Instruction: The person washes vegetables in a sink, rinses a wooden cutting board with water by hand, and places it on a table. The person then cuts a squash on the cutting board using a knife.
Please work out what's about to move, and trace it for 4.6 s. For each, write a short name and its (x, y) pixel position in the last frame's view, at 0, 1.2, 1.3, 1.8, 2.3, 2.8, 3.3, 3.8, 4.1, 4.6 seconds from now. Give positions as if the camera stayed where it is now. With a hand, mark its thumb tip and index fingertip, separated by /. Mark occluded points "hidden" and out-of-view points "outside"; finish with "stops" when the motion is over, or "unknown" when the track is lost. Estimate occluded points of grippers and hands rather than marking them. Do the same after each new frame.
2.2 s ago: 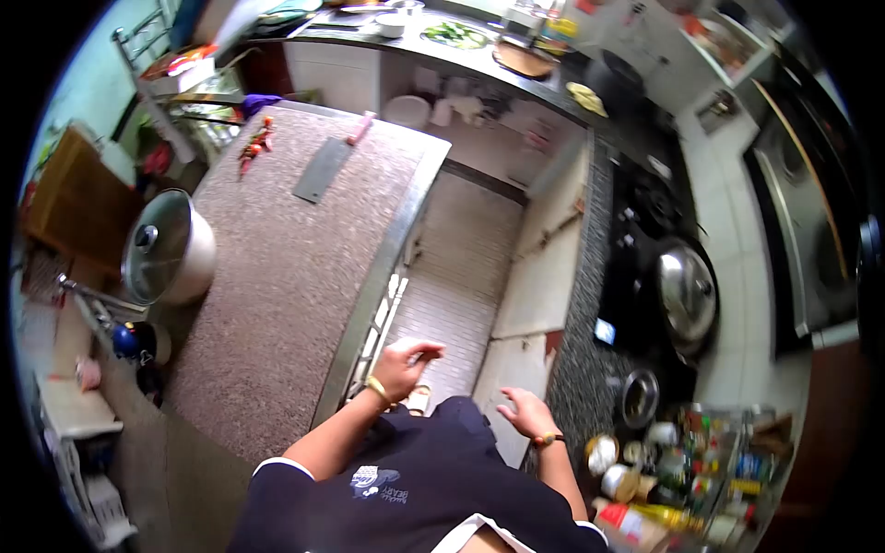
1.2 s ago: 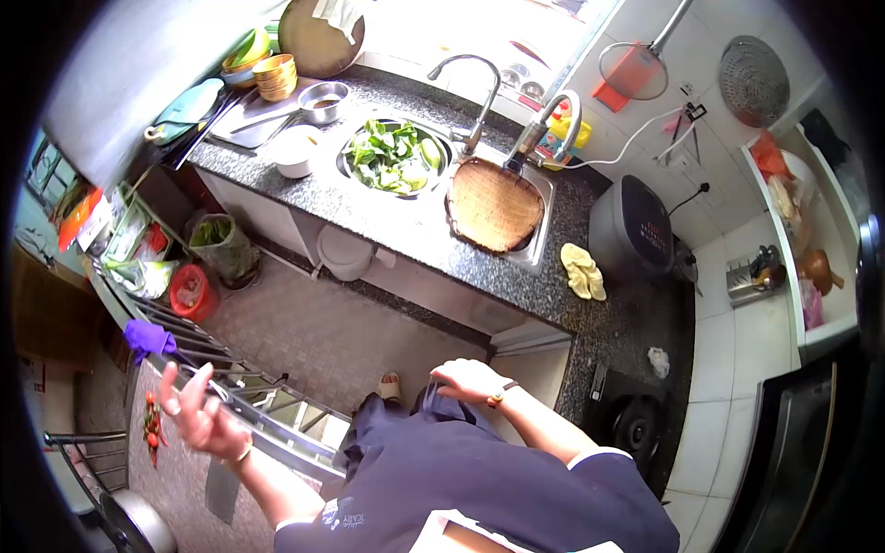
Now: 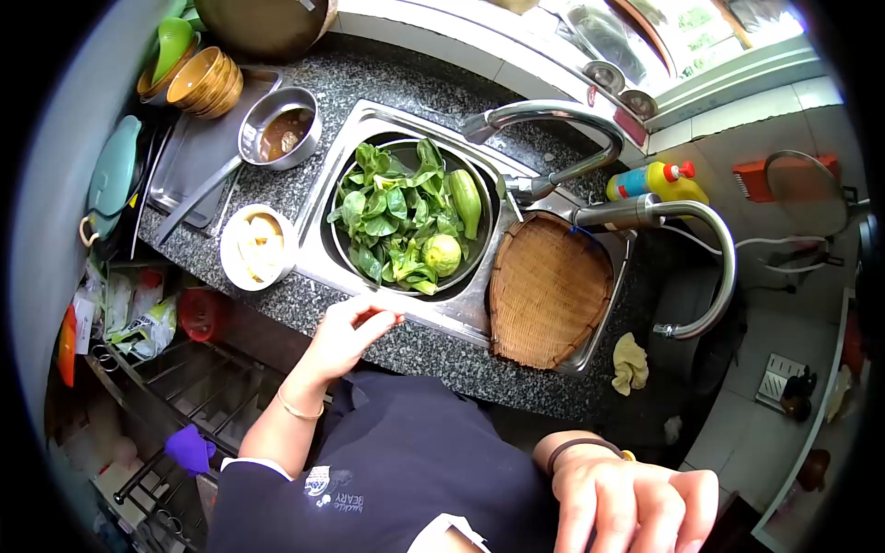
cleaver with reddish handle: (297, 546) (297, 546) (297, 546) (261, 518) (219, 356) (412, 202) (434, 173) (425, 171) (447, 208) (529, 270)
left hand: (390, 318)/(399, 315) (254, 482)/(252, 485) (270, 528)/(273, 539) (261, 495)/(264, 498) (300, 401)/(280, 405) (450, 328)/(437, 305) (415, 256)/(412, 251) (420, 254)/(417, 254) (437, 231)/(438, 222) (470, 202)/(450, 176)
right hand: outside (449, 189)/(458, 177) (444, 192)/(449, 183) (439, 187)/(448, 186) (445, 203)/(452, 176) (433, 261)/(432, 252) (446, 219)/(446, 198) (443, 221)/(441, 203) (482, 270)/(482, 257) (532, 334)/(536, 322)

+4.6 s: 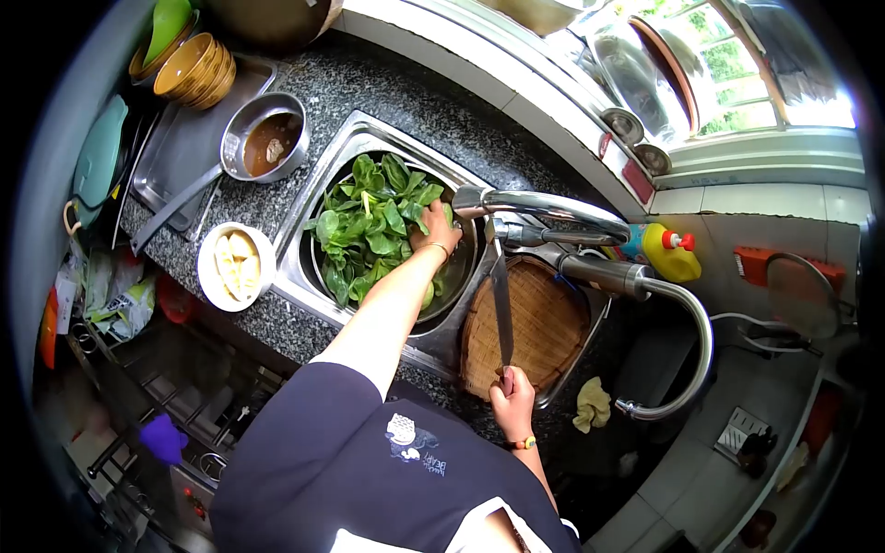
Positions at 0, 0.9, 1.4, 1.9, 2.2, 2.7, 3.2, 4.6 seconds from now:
cleaver with reddish handle: (503, 325) (508, 315) (498, 314) stops
long pale green squash: (445, 249) (448, 274) (446, 270) stops
left hand: (456, 232)/(439, 203) (460, 265)/(458, 234) (464, 231)/(456, 227) (451, 236)/(460, 236) (450, 233)/(464, 235) (456, 243)/(461, 237) (450, 261)/(459, 236) (453, 242)/(448, 239)
right hand: (497, 386)/(502, 376) (500, 373)/(504, 358) (495, 371)/(498, 357) stops

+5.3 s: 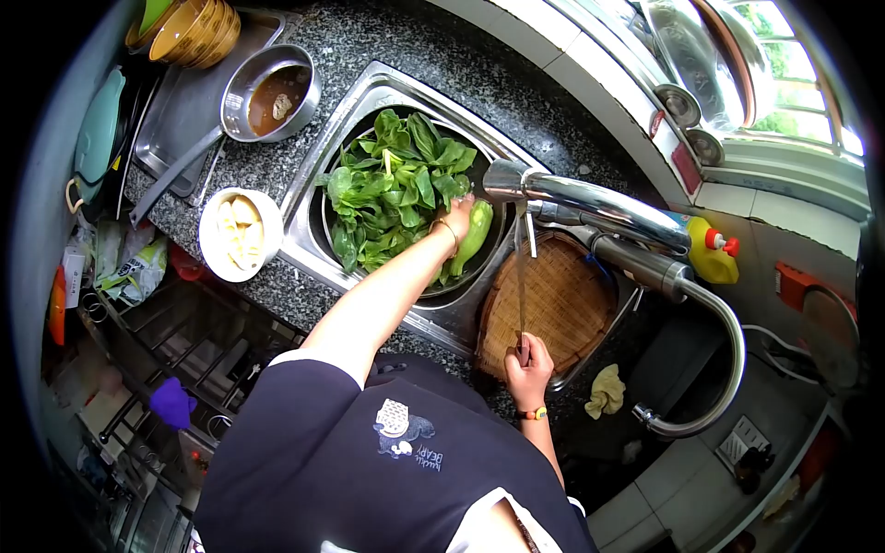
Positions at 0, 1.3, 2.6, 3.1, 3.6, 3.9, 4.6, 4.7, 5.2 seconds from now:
cleaver with reddish handle: (521, 296) (523, 298) (525, 300) (522, 302) (537, 330) (498, 315) (477, 310) (478, 312) (482, 315)
long pale green squash: (473, 232) (464, 200) hidden (473, 238) (441, 276) (442, 295) (440, 303) stops
left hand: (478, 199)/(470, 194) (482, 204)/(475, 217) (478, 212)/(470, 185) (470, 195)/(491, 211) (424, 215)/(463, 230) (429, 229)/(464, 238) (433, 243)/(464, 237) (435, 246)/(465, 238) (441, 254)/(460, 246)
right hand: (515, 353)/(521, 337) (515, 353)/(522, 337) (516, 356)/(524, 340) (512, 364)/(527, 342) (519, 376)/(525, 369) (492, 377)/(528, 338) (477, 372)/(500, 327) (478, 373)/(502, 327) (488, 378)/(508, 332)

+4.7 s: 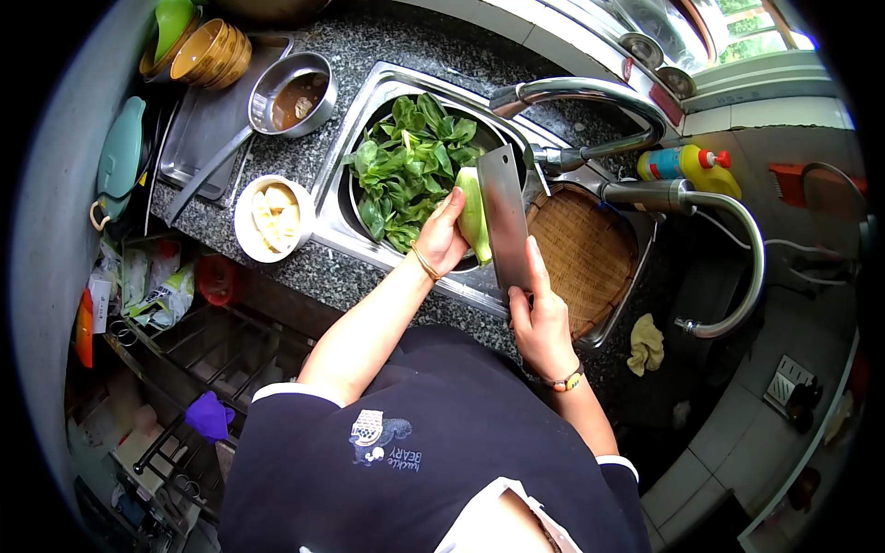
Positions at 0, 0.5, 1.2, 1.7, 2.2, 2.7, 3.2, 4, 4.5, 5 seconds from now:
cleaver with reddish handle: (506, 232) (510, 234) (534, 238) (519, 241) (505, 231) (508, 232) (480, 238) (479, 227) (476, 222) (483, 221)
long pale green squash: (473, 214) (472, 216) (462, 225) (451, 229) (438, 226) (444, 218) (453, 229) (461, 237) (461, 233) (461, 221)
left hand: (458, 188)/(483, 182) (465, 193)/(481, 190) (459, 202)/(473, 199) (462, 209)/(469, 210) (433, 194)/(448, 205) (426, 186)/(456, 192) (425, 189)/(465, 192) (439, 198)/(469, 201) (439, 194)/(472, 199) (437, 191)/(466, 193)
right hand: (517, 295)/(530, 241) (527, 298)/(537, 244) (547, 296)/(558, 244) (546, 297)/(548, 249) (511, 255)/(521, 223) (515, 294)/(537, 241) (496, 303)/(507, 245) (493, 272)/(499, 217) (485, 275)/(494, 221) (491, 280)/(504, 230)

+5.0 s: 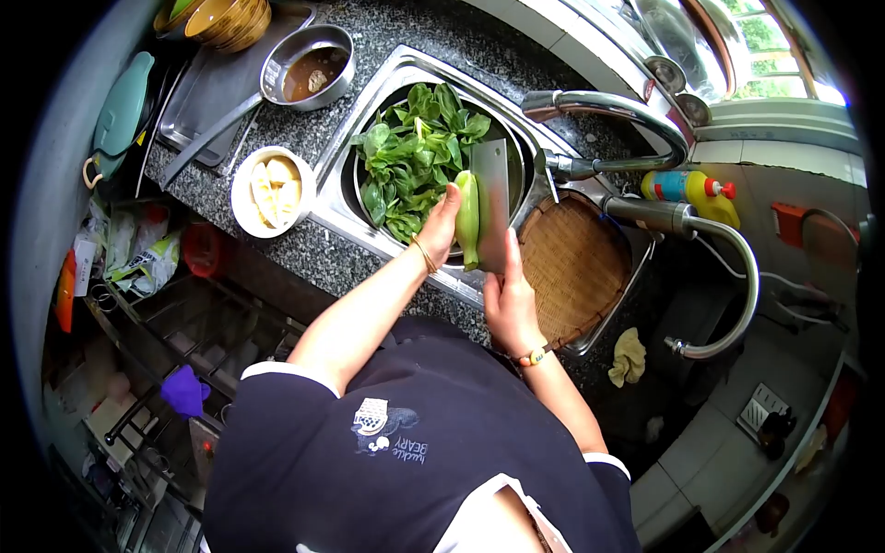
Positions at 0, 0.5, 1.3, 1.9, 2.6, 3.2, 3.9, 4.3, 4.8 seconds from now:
cleaver with reddish handle: (492, 220) (469, 282) (492, 289) (463, 232) (509, 195) (500, 171) (504, 164) (506, 155) (521, 165)
long pale green squash: (467, 217) (460, 287) (469, 288) (434, 247) (489, 202) (490, 175) (493, 166) (490, 158) (501, 170)
left hand: (449, 183)/(475, 189) (395, 211)/(402, 207) (441, 256)/(436, 240) (466, 231)/(446, 203) (390, 3)/outside unknown
right hand: (493, 279)/(513, 232) (492, 339)/(489, 308) (494, 342)/(502, 308) (474, 294)/(487, 252) (498, 238)/(519, 209) (493, 231)/(514, 198) (504, 221)/(511, 205) (481, 201)/(481, 186) (482, 34)/(421, 67)

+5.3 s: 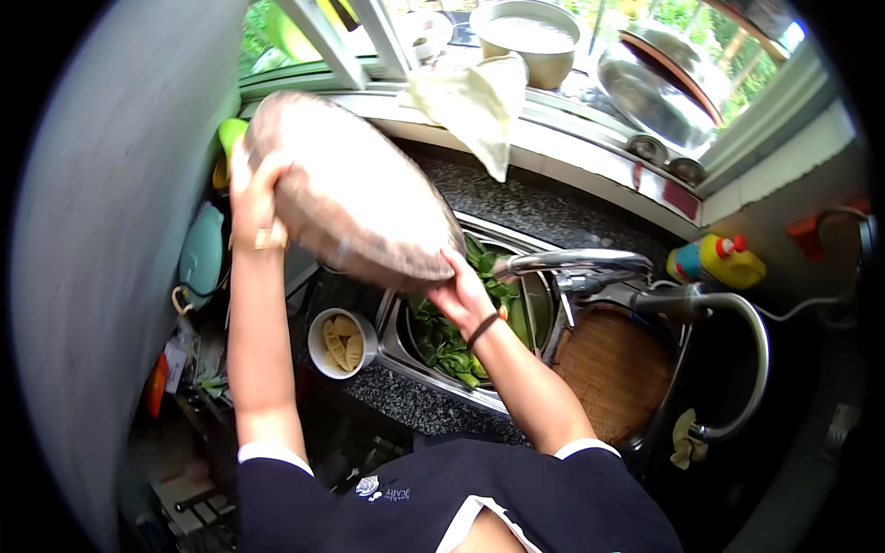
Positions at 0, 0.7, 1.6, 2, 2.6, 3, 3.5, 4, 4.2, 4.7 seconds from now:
round wooden cutting board: (354, 191) (434, 313) (448, 319) (447, 323) (446, 332) stops
left hand: (287, 152)/(262, 126) (361, 396)/(354, 346) (376, 391)/(373, 345) (377, 399)/(375, 353) (382, 421)/(379, 378) (384, 428)/(382, 383) stops
right hand: (445, 248)/(433, 242) (537, 377)/(532, 357) (519, 307)/(531, 280) (448, 283)/(458, 240) (453, 292)/(460, 246) (439, 383)/(435, 333) (383, 336)/(376, 281) (463, 337)/(469, 291) (410, 338)/(410, 287) (480, 373)/(487, 326)

